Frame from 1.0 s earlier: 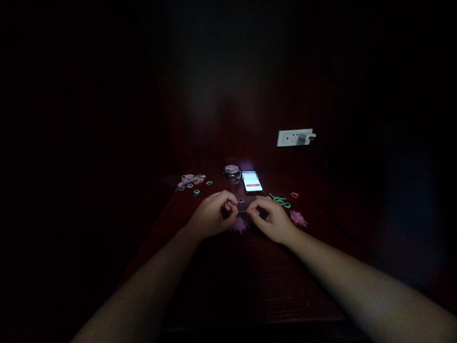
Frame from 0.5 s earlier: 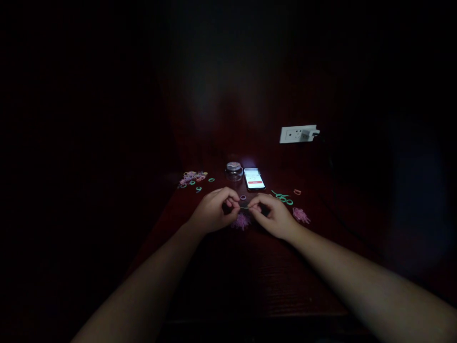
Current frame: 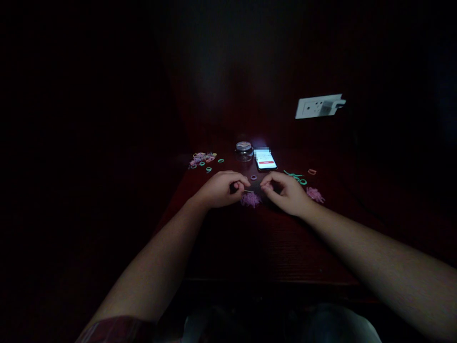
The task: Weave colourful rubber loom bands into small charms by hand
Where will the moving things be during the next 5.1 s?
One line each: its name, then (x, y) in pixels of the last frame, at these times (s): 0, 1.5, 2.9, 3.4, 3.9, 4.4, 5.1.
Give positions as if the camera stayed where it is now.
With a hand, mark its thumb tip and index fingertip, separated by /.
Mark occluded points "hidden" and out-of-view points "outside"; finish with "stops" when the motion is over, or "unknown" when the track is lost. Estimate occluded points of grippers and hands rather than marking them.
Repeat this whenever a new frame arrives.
left hand: (241, 189)/(249, 187) (205, 177)/(207, 170) (253, 184)/(255, 179) (252, 183)/(254, 179) (251, 184)/(254, 178) (250, 184)/(253, 180) (252, 187)/(256, 185)

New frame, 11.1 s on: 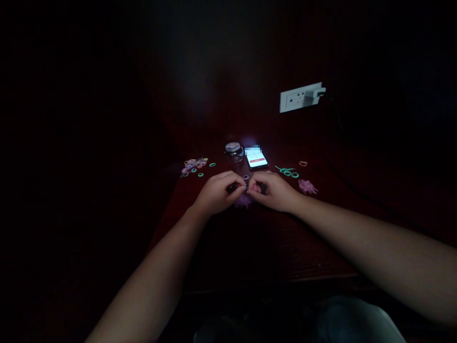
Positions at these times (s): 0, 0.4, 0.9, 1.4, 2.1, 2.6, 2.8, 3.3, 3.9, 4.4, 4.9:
teal loom band: (247, 189) (247, 189) (247, 187) (246, 186) (246, 188) (247, 186) (246, 187) (247, 188) (248, 188) (248, 187) (258, 178)
right hand: (249, 192)/(253, 194) (249, 190)/(253, 193) (252, 187)/(253, 190) (251, 185)/(253, 189) (250, 187)/(251, 190) (250, 189)/(249, 187) (250, 188)/(251, 191) (252, 188)/(252, 191) (252, 189)/(249, 187) (254, 187)/(253, 189) (265, 181)/(264, 183)

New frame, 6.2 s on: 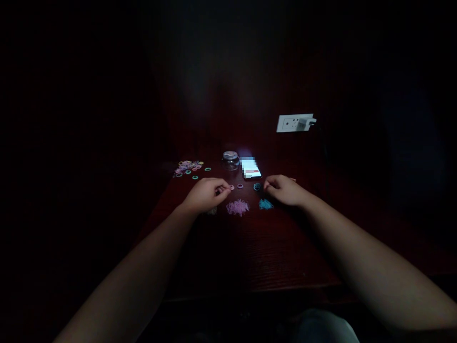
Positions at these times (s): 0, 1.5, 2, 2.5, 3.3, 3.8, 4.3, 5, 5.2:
thin green loom band: hidden hidden hidden hidden hidden (187, 177) (191, 178) (214, 178) (239, 185)
left hand: (228, 191)/(230, 192) (204, 188)/(197, 182) (204, 187)/(198, 179) (197, 179)/(182, 177) (197, 178)/(184, 176) (189, 179)/(188, 179) (192, 179)/(188, 178) (214, 182)/(211, 179) (234, 188)/(234, 185)
right hand: (267, 188)/(266, 191) (260, 186)/(260, 190) (260, 186)/(258, 191) (259, 187)/(258, 192) (259, 190)/(256, 193) (259, 189)/(256, 192) (260, 187)/(258, 191) (255, 189)/(253, 192) (249, 193)/(247, 191)

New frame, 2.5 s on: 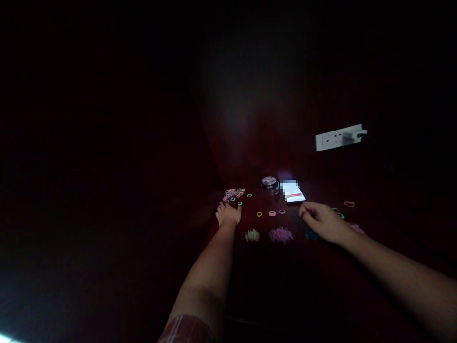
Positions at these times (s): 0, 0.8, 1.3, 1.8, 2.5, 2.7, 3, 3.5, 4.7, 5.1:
thin green loom band: hidden hidden (232, 203) (235, 205) (255, 205) (278, 212) (285, 218) (285, 224) stops
left hand: (241, 205)/(228, 203) (240, 204)/(230, 203) (234, 205)/(233, 205) (237, 205)/(233, 204) (255, 209)/(252, 206) (274, 216)/(273, 212) (282, 222)/(283, 220) (282, 225)/(283, 222) stops
right hand: (302, 214)/(301, 219) (301, 217)/(299, 220) (301, 216)/(299, 219) (302, 214)/(300, 218) (297, 217)/(296, 220) (290, 221)/(288, 219) (288, 222)/(285, 219) (289, 225)/(289, 228) (290, 227)/(292, 230) (289, 229)/(290, 229)

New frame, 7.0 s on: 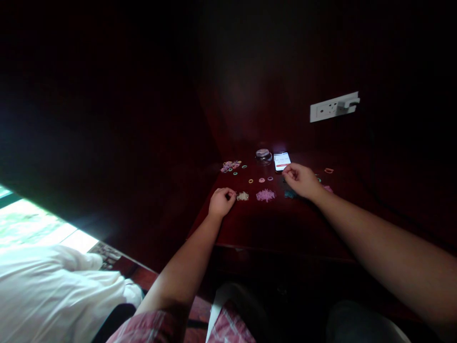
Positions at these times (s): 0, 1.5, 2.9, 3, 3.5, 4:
small thin loom band: hidden hidden (227, 173) (227, 173) (257, 174) (271, 179)
left hand: (234, 195)/(235, 196) (227, 190)/(232, 188) (228, 175)/(228, 174) (228, 175)/(228, 174) (257, 176)/(256, 172) (269, 182)/(270, 176)
right hand: (283, 176)/(284, 178) (282, 177)/(284, 179) (282, 176)/(283, 180) (282, 176)/(283, 180) (279, 176)/(277, 178) (274, 181)/(271, 180)

